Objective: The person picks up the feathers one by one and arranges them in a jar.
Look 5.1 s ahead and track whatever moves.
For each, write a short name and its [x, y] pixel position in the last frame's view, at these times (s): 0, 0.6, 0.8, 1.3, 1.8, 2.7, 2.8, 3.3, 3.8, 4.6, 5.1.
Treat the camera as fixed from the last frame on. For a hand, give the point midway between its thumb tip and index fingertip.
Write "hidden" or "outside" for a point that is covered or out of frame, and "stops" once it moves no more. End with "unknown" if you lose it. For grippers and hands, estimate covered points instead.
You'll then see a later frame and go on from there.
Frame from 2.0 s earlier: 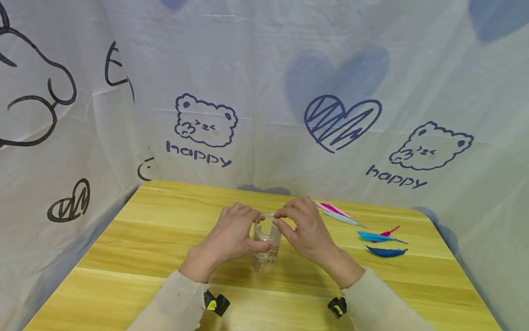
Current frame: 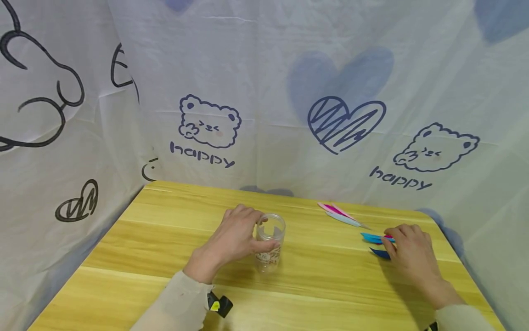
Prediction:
dark blue feather: [383, 254] [388, 255] [388, 254] [384, 252] [372, 248] [378, 256] [377, 256] [386, 260] [372, 246] [355, 236] [340, 228]
right hand: [377, 233] [390, 249] [388, 249] [382, 251] [368, 249] [372, 254] [371, 254] [381, 259] [371, 245] [357, 234] [343, 226]

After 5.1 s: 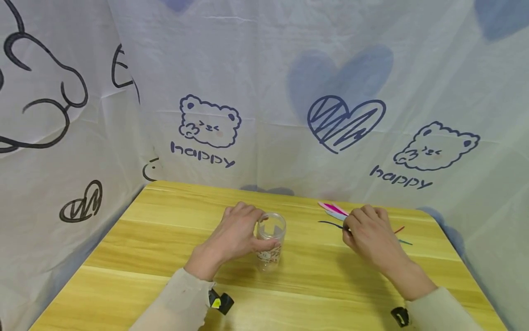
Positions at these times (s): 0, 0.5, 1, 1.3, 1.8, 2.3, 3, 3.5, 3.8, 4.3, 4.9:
dark blue feather: [339, 227] [316, 209] [287, 199] [278, 197] [269, 205] [276, 212] [272, 231] stops
right hand: [342, 225] [314, 208] [286, 203] [274, 202] [265, 209] [273, 215] [273, 217] [278, 214] [290, 213] [318, 222] [363, 227]

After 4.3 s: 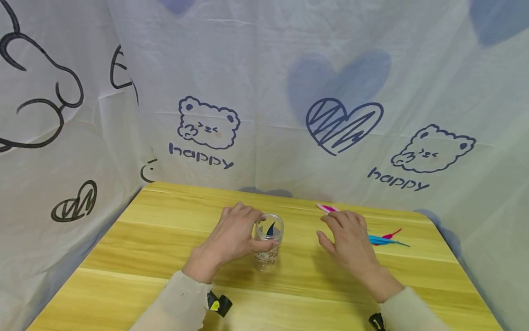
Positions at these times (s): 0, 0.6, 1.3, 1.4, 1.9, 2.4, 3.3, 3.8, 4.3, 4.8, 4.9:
light blue feather: [379, 240] [379, 240] [379, 240] [379, 240] [377, 238] [377, 238] [376, 241] [375, 234] [373, 234] [362, 228] [359, 228]
right hand: [316, 223] [360, 229] [384, 235] [384, 235] [378, 236] [378, 238] [378, 241] [376, 237] [372, 235] [363, 230] [361, 230]

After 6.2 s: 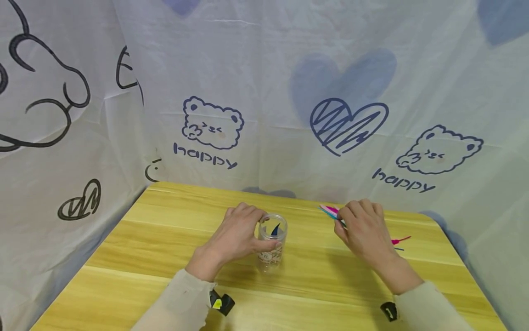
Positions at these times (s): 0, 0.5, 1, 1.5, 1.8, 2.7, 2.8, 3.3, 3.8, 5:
light blue feather: [334, 216] [317, 209] [291, 197] [283, 196] [282, 204] [282, 214] [281, 215] [273, 230] stops
right hand: [334, 217] [320, 210] [294, 203] [281, 203] [281, 210] [282, 220] [281, 221] [279, 222] [286, 220] [367, 233]

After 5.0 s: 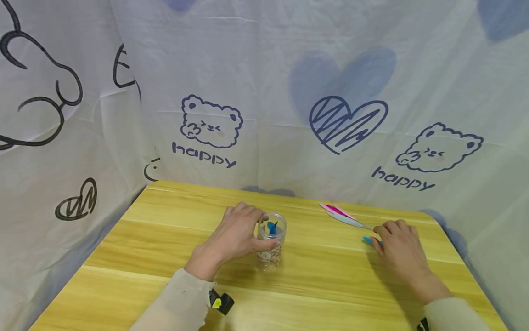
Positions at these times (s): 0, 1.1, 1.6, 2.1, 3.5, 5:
light blue feather: [371, 242] [376, 245] [376, 242] [372, 243] [349, 223] [282, 197]
magenta feather: hidden [387, 241] [379, 246] [377, 246] [384, 250] [384, 250]
right hand: [366, 231] [377, 244] [378, 246] [376, 245] [353, 225] [284, 205]

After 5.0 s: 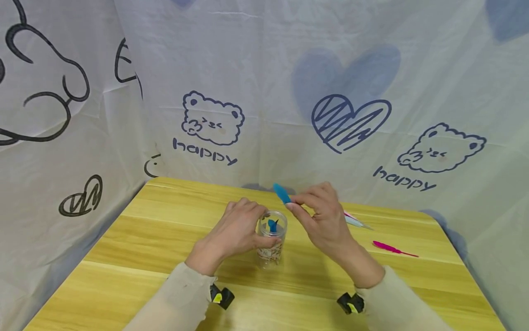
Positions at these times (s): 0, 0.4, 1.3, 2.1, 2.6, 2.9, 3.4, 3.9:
light blue feather: [283, 196] [270, 204] [275, 214] [268, 228] stops
right hand: [285, 204] [274, 211] [277, 218] [278, 218] [300, 222] [319, 226] [353, 234] [379, 240]

